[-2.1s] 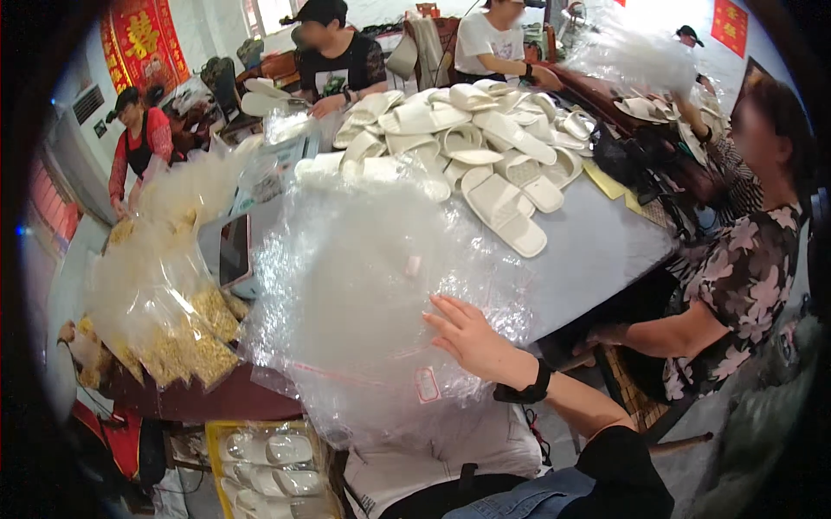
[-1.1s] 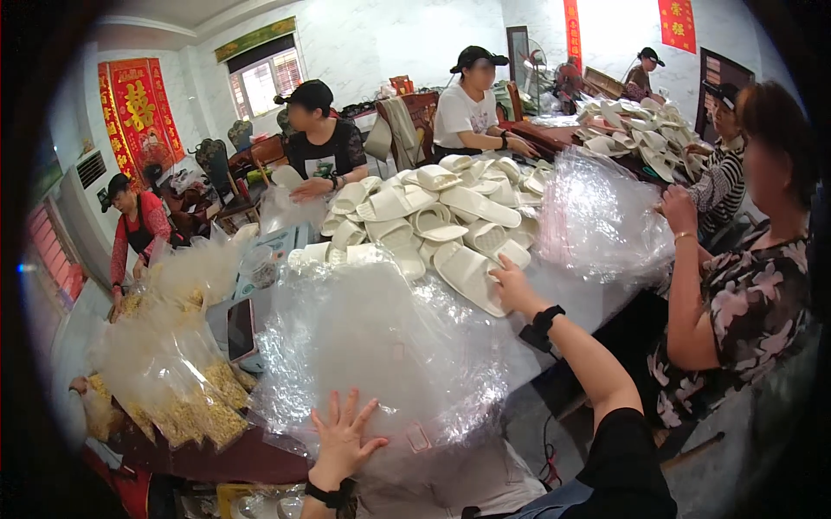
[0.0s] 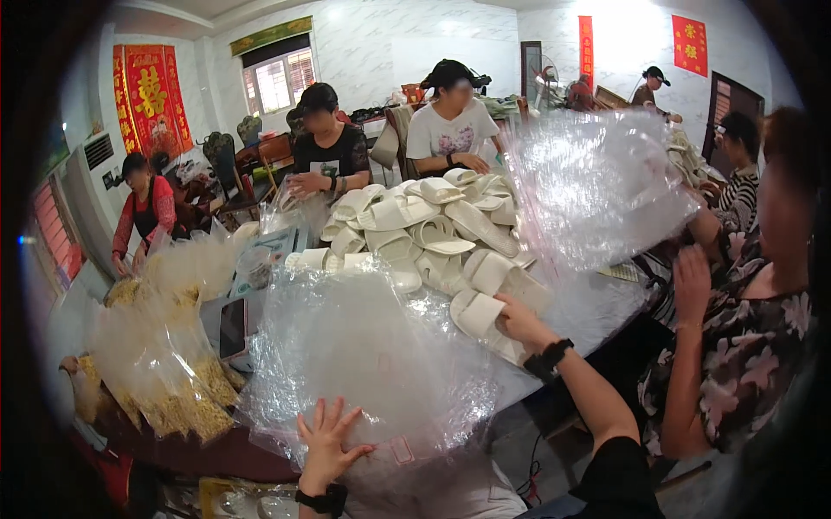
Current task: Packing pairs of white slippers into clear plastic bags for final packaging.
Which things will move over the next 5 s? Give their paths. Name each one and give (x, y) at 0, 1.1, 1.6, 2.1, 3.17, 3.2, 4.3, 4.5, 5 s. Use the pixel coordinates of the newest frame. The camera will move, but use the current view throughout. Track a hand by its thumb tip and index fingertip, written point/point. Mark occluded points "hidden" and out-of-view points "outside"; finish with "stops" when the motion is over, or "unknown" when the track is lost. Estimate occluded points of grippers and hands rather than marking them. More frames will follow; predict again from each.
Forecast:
pair of white slippers: (495, 319) (518, 378) (505, 357) stops
stack of clear plastic bags: (600, 188) (600, 188) (413, 301) (404, 307) (399, 312) (401, 311) (373, 320) (373, 317) (413, 299)
left hand: (377, 450)/(360, 413) (386, 443)/(365, 401) (350, 422)/(338, 399) (315, 340)/(320, 337) (346, 391)/(349, 382) (351, 395)/(354, 382) (406, 436)/(384, 381) (416, 439)/(397, 390) (370, 400)/(339, 370)
right hand: (499, 318)/(495, 314) (527, 349)/(518, 346) (430, 349)/(422, 312) (421, 365)/(415, 328) (407, 371)/(417, 313) (407, 375)/(419, 314) (382, 383)/(379, 352) (367, 402)/(369, 347) (438, 334)/(434, 314)

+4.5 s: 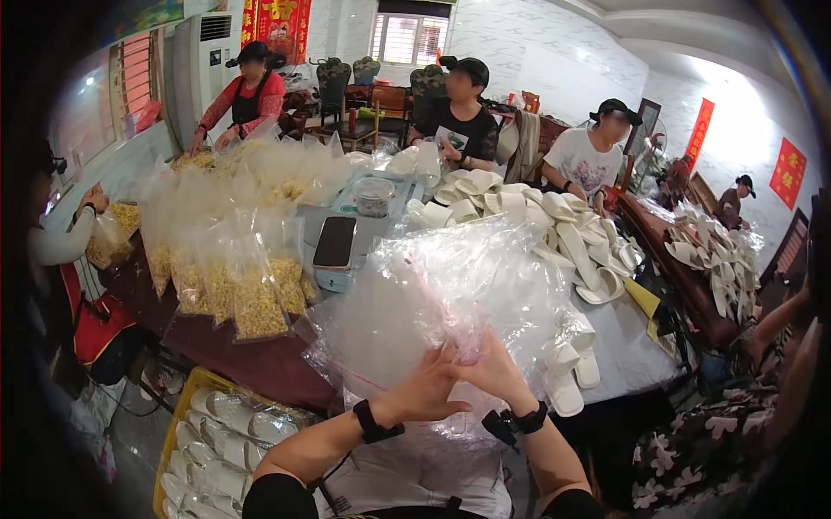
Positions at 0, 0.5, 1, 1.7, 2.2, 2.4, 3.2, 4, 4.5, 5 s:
stack of clear plastic bags: (465, 288) (495, 288) (484, 283) (563, 284) (549, 267) (441, 330) (438, 335) (432, 336) stops
left hand: (468, 410)/(472, 359) (443, 360)/(424, 322) (443, 332)/(453, 322) (374, 337)/(360, 300) (379, 334)/(385, 302) (345, 326)/(348, 300) (424, 407)/(421, 362) (401, 393)/(398, 349) (408, 389)/(408, 349) (408, 388)/(416, 348)
right hand: (448, 360)/(467, 312) (525, 325)/(525, 307) (474, 357)/(487, 329) (570, 333)/(576, 322) (564, 362)/(563, 341) (466, 397)/(452, 370) (453, 426)/(431, 389) (442, 340)/(441, 294) unknown

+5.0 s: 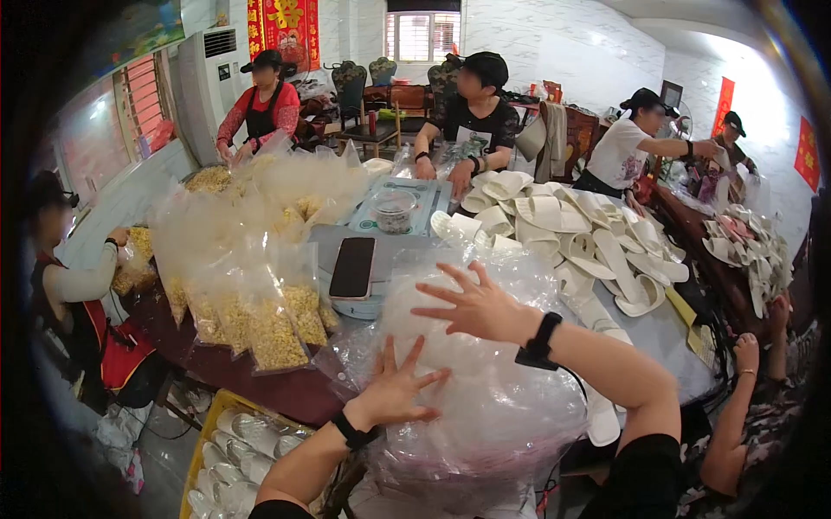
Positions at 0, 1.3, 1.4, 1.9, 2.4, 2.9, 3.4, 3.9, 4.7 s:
pair of white slippers: (600, 406) (600, 406) (600, 406) (600, 406) (600, 406) (614, 369) (661, 475) (504, 518) (502, 464)
stack of clear plastic bags: (467, 370) (493, 382) (490, 382) (492, 389) (500, 402) stops
single clear plastic bag: hidden hidden hidden hidden (492, 370) (491, 367) (484, 367) (490, 359) (475, 360)
left hand: (438, 415)/(447, 374) (433, 413)/(441, 369) (431, 412)/(440, 367) (423, 413)/(447, 376) (443, 433)/(451, 385) (451, 426)/(462, 390) (456, 391)/(452, 388) (475, 381)/(454, 383) (525, 419)/(519, 411)
right hand: (451, 334)/(416, 312) (481, 330)/(454, 299) (503, 359)/(474, 315) (491, 387)/(466, 338) (622, 381)/(620, 382) (605, 367)/(603, 362) (626, 458)/(640, 416) (538, 511)/(529, 503) (511, 434)/(508, 423)

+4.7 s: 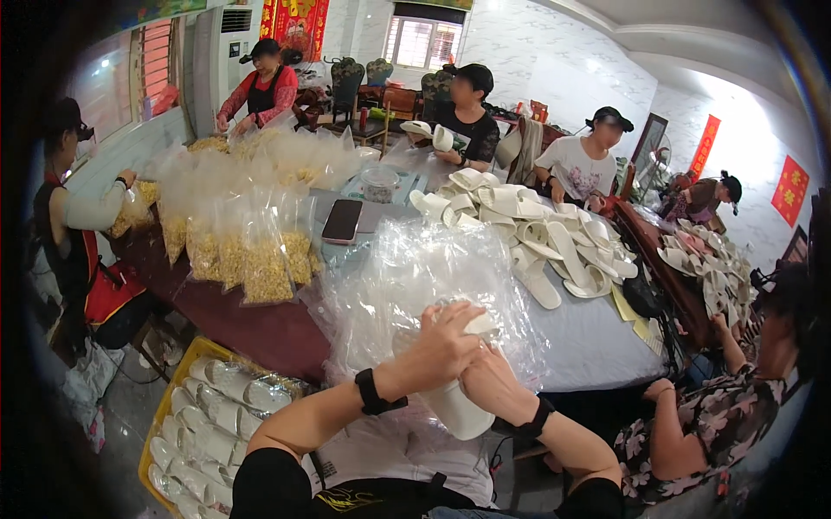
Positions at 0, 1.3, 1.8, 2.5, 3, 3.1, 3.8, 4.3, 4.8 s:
pair of white slippers: (454, 376) (459, 279) (463, 289) (465, 303) (465, 303) (465, 303) (465, 303) (460, 309) (441, 306)
single clear plastic bag: (435, 301) (433, 306) (436, 316) (446, 323) (445, 319) (447, 318) (440, 321) (449, 318) (440, 307)
left hand: (475, 351)/(470, 345) (397, 380)/(421, 353) (414, 379)/(448, 351) (383, 382)/(413, 353) (365, 352)/(402, 339) (370, 351)/(405, 338) (384, 341)/(381, 338) (424, 371)/(449, 324) (405, 334)/(411, 307)
right hand: (464, 377)/(461, 367) (458, 302)/(461, 295) (478, 351)/(464, 317) (531, 370)/(506, 347) (525, 348)/(516, 345) (529, 339)/(517, 346) (509, 345)/(515, 342) (506, 332)/(500, 319) (445, 377)/(446, 329)

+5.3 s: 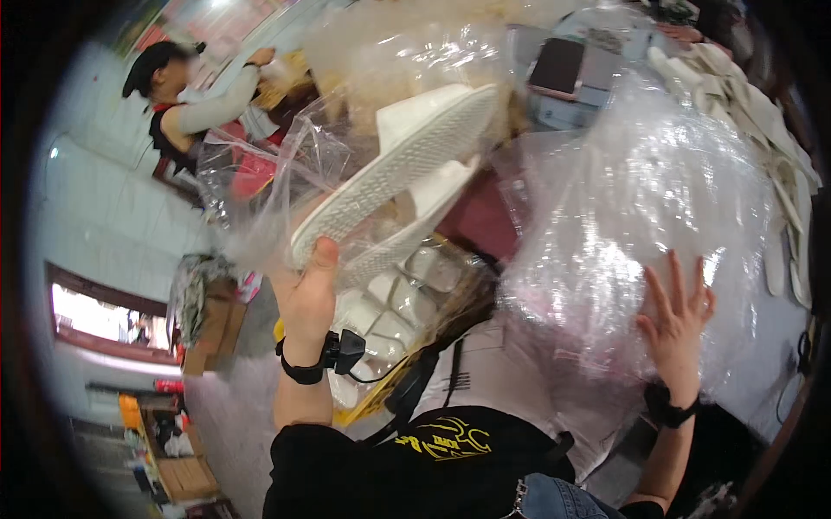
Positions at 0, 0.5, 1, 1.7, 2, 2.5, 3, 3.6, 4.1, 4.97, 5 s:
pair of white slippers: (396, 182) (280, 257) (293, 246) (383, 226) hidden hidden hidden hidden hidden hidden hidden
single clear plastic bag: (351, 182) (276, 254) (295, 237) (386, 228) hidden hidden hidden hidden hidden hidden hidden
left hand: (331, 236)/(327, 202) (275, 285)/(268, 274) (294, 265)/(288, 252) (410, 241)/(408, 221) (439, 240)/(440, 214) (412, 192)/(406, 194) (620, 294)/(655, 252) (601, 287)/(626, 240) (573, 244)/(577, 161) (620, 240)/(622, 165) (620, 241)/(622, 165)
right hand: (634, 317)/(652, 269) (654, 307)/(666, 266) (640, 320)/(657, 274) (643, 330)/(663, 287) (610, 313)/(627, 266) (605, 285)/(619, 233) (609, 287)/(624, 233) (692, 287)/(723, 252) (714, 295)/(751, 262) (722, 243)/(739, 175) (716, 238)/(730, 170)

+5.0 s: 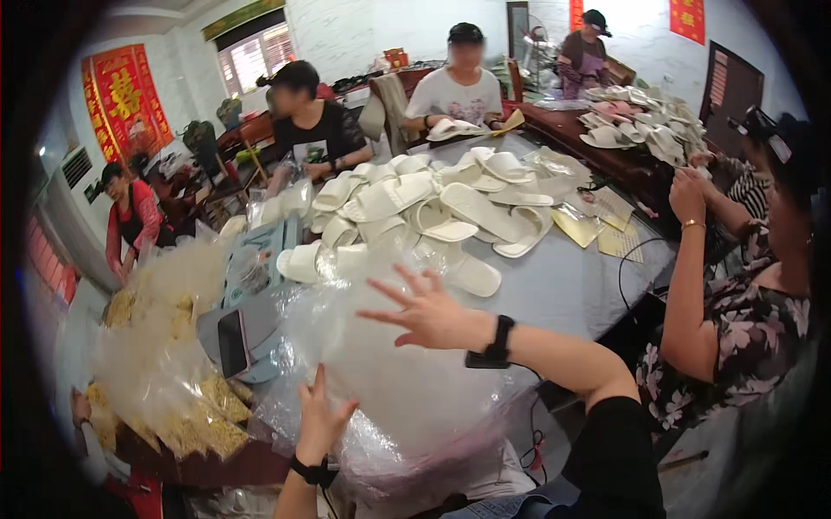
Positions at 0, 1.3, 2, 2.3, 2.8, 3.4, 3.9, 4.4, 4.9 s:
white slipper: (347, 262) (347, 262) (347, 262) (351, 259) (322, 259) (325, 262) (331, 248) (344, 233) (336, 190)
left hand: (357, 408)/(316, 367) (347, 420)/(336, 372) (373, 427)/(362, 380) (379, 426)/(369, 381) stops
right hand: (402, 343)/(360, 310) (371, 363)/(328, 334) (368, 255)/(362, 247) (349, 271)/(335, 243) (332, 278)/(328, 250) (329, 280)/(315, 253) (345, 258)/(345, 235) (369, 238)/(370, 213) (374, 188)/(368, 162)

